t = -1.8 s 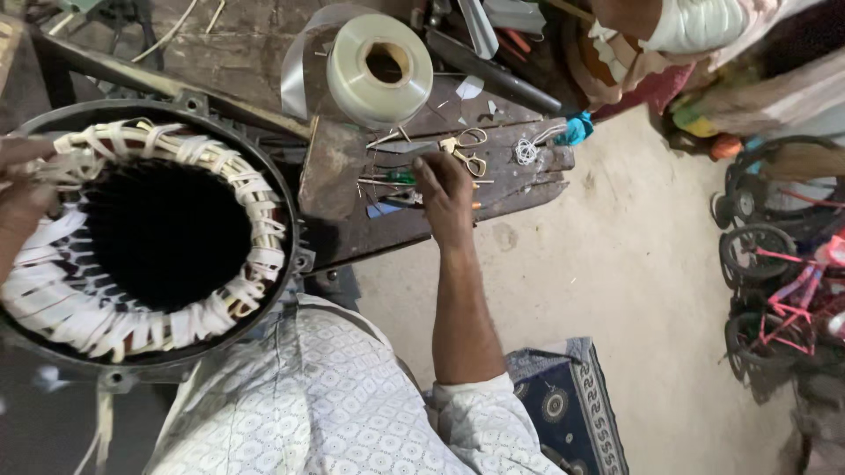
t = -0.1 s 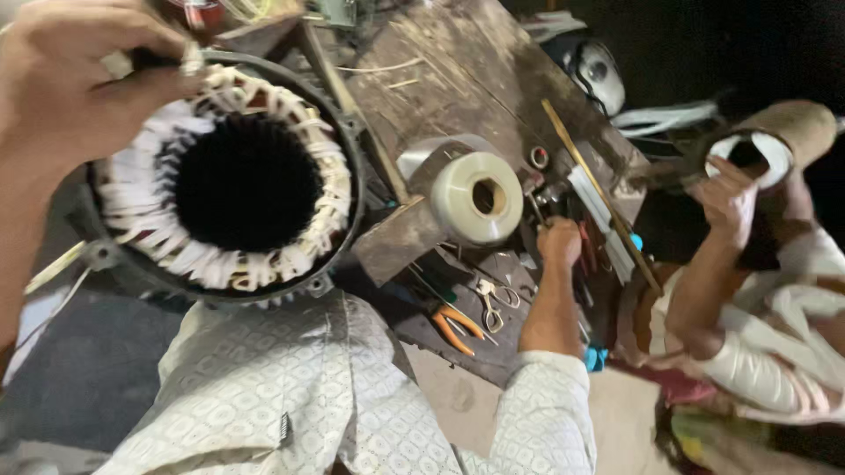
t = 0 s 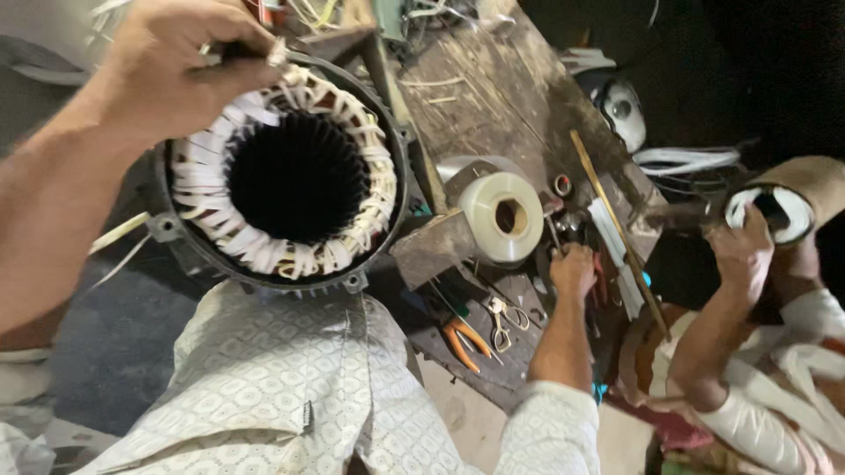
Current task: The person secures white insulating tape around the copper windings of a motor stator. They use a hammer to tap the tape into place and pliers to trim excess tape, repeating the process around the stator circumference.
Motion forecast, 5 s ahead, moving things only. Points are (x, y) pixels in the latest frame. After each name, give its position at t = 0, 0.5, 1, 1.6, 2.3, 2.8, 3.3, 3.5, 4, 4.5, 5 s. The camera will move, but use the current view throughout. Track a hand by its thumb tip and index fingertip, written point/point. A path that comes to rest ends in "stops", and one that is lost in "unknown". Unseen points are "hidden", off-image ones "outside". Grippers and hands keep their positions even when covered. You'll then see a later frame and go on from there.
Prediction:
red-tipped mallet with metal handle: (554, 237) (554, 100) (427, 80) (437, 87) (389, 94) (407, 49) (376, 64) (467, 48) (396, 106) hidden hidden
white binding tape strip: (277, 57) (286, 54) (287, 66) (280, 70) (277, 79) (263, 119) (252, 115) (248, 109) (258, 79) (304, 43) (288, 26)
left hand: (258, 76)/(257, 59) (282, 63)/(281, 44) (282, 71)/(284, 52) (264, 69)/(274, 50) (264, 78)/(264, 71) (240, 124)/(253, 94) (237, 115)/(245, 88) (244, 101)/(244, 82) (244, 70)/(248, 61) (288, 60)/(294, 33) (275, 28)/outside
right hand: (555, 246)/(565, 243) (563, 157)/(554, 150) (482, 119)/(468, 87) (469, 154)/(459, 107) (455, 137)/(454, 99) (456, 67)/(454, 45) (438, 79)/(439, 38) (462, 116)/(463, 65) (440, 162)/(448, 133) (466, 172)/(465, 152) (275, 53)/(285, 35)

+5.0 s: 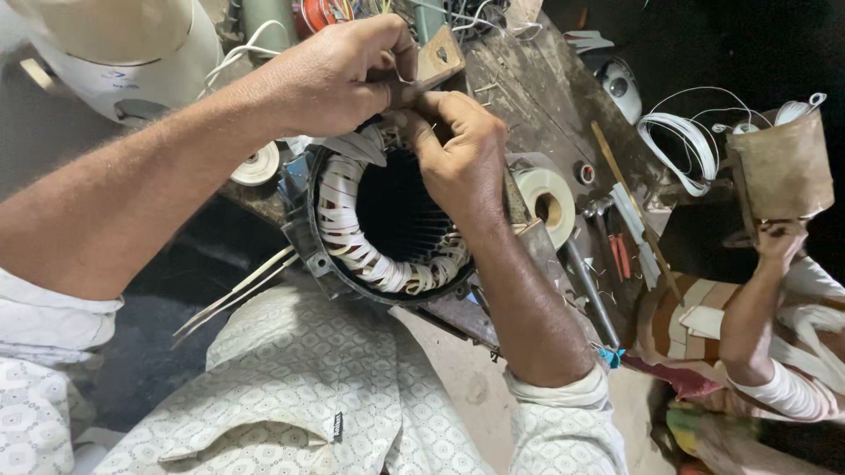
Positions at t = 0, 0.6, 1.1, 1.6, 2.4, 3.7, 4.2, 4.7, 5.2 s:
white binding tape strip: (409, 95) (388, 147) (444, 138) (424, 165) (431, 163) (396, 76) (390, 102) stops
left hand: (396, 96)/(410, 71) (394, 111)/(428, 72) (396, 127)/(430, 111) (424, 132)/(426, 85) (414, 107)/(429, 57) (384, 108)/(388, 62) (388, 100)/(378, 55) (381, 102)/(365, 59) (382, 124)/(367, 111)
right hand: (405, 117)/(409, 103) (396, 153)/(399, 125) (448, 133)/(433, 144) (420, 164)/(412, 173) (427, 162)/(414, 167) (394, 76)/(400, 67) (400, 106)/(386, 88) stops

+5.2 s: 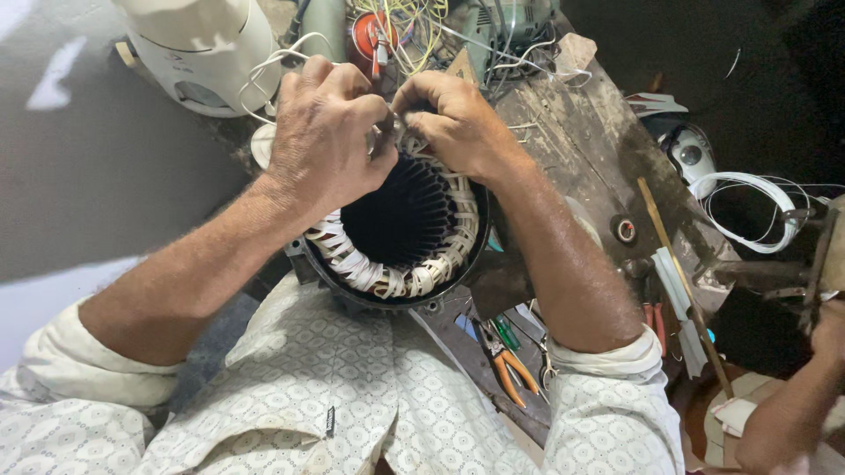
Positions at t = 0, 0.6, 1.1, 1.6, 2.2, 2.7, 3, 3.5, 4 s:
white binding tape strip: (397, 125) (399, 116) (388, 131) (395, 129) (396, 132) (394, 140) (389, 141) (395, 143) (409, 150)
left hand: (388, 140)/(375, 126) (392, 119)/(379, 110) (370, 127)/(365, 122) (388, 158)/(376, 135) (390, 137)/(375, 128) (373, 174)/(359, 156) (366, 160)/(349, 147) (378, 156)/(383, 138) (392, 149)/(403, 142)
right hand: (413, 122)/(402, 108) (422, 120)/(398, 107) (401, 128)/(372, 76) (415, 112)/(395, 75) (409, 129)/(397, 110) (412, 119)/(408, 113) (416, 133)/(414, 119) (420, 150)/(415, 133) (415, 175)/(420, 143)

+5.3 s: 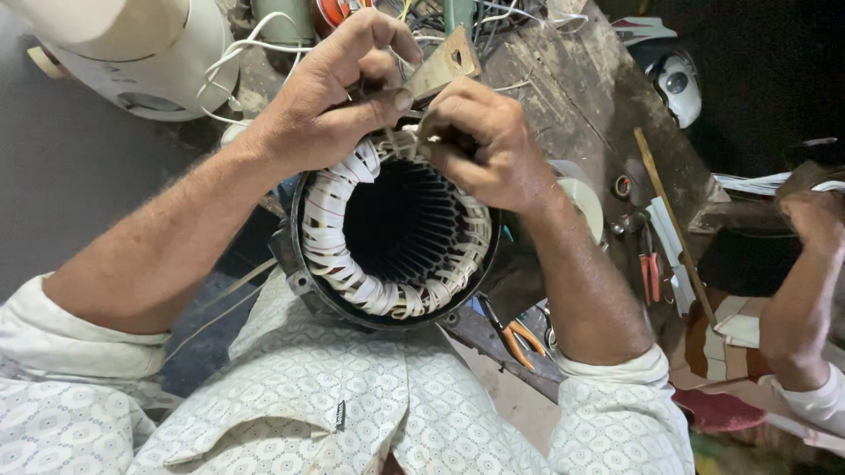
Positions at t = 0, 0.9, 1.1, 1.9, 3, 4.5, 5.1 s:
teal-handled long-nose pliers: hidden hidden hidden (608, 226) (447, 201) (492, 177) (488, 167)
white binding tape strip: (412, 121) (380, 120) (373, 120) (403, 125) (403, 138) (421, 147) (414, 151)
left hand: (402, 103)/(409, 62) (368, 140)/(362, 136) (374, 129)/(365, 121) (393, 121)/(398, 111) (383, 137)/(395, 127) (396, 144)/(426, 140) (404, 148)/(416, 148)
right hand: (432, 151)/(429, 130) (522, 257)/(527, 245) (483, 257)/(499, 239) (589, 244)/(578, 227) (487, 245)/(507, 245) (535, 207)/(530, 195) (518, 185)/(529, 183)

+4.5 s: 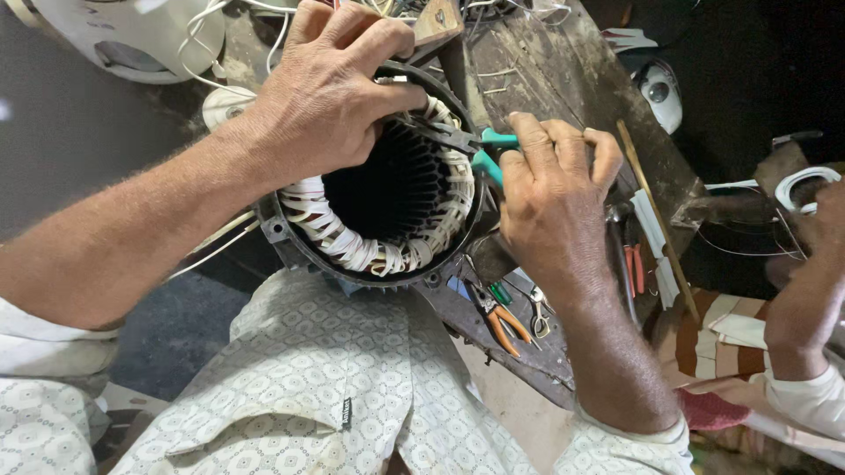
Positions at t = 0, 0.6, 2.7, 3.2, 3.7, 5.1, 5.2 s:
red-tipped mallet with metal handle: hidden hidden (499, 189) (499, 189) hidden (462, 28) outside
teal-handled long-nose pliers: (475, 142) (472, 132) (548, 229) (512, 254) hidden hidden hidden
white binding tape strip: (407, 112) (399, 114) hidden hidden (403, 85) (417, 95) (420, 97)
right hand: (517, 172)/(512, 161) (501, 151)/(511, 149) (525, 245)/(542, 247) (509, 268)/(525, 259) (486, 200)/(494, 187) (524, 46)/(513, 24) (533, 41)/(519, 19)

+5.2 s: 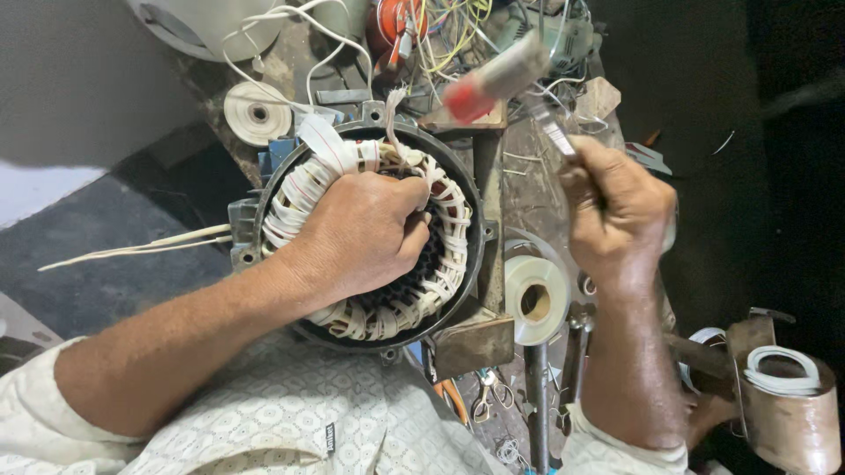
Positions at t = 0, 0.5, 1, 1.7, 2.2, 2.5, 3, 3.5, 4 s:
red-tipped mallet with metal handle: (544, 119) (512, 139) (530, 234) (447, 310) (430, 260) (436, 262) (480, 280) hidden hidden
white binding tape strip: (425, 182) (426, 183) (451, 168) (450, 147) (449, 145) (449, 144) (449, 143) (413, 195) (433, 158)
left hand: (422, 222)/(401, 219) (424, 222)/(407, 215) (434, 151)/(437, 149) (446, 150)/(441, 128) (445, 141)/(445, 124) (444, 142)/(439, 122) (441, 137)/(436, 128) (378, 201)/(466, 176) (428, 161)/(463, 77)
right hand: (548, 170)/(543, 147) (547, 185)/(551, 158) (547, 243)/(571, 234) (459, 282)/(514, 258) (453, 264)/(525, 247) (461, 264)/(528, 255) (500, 277)/(546, 259) (495, 284)/(499, 285) (499, 266)/(503, 260)

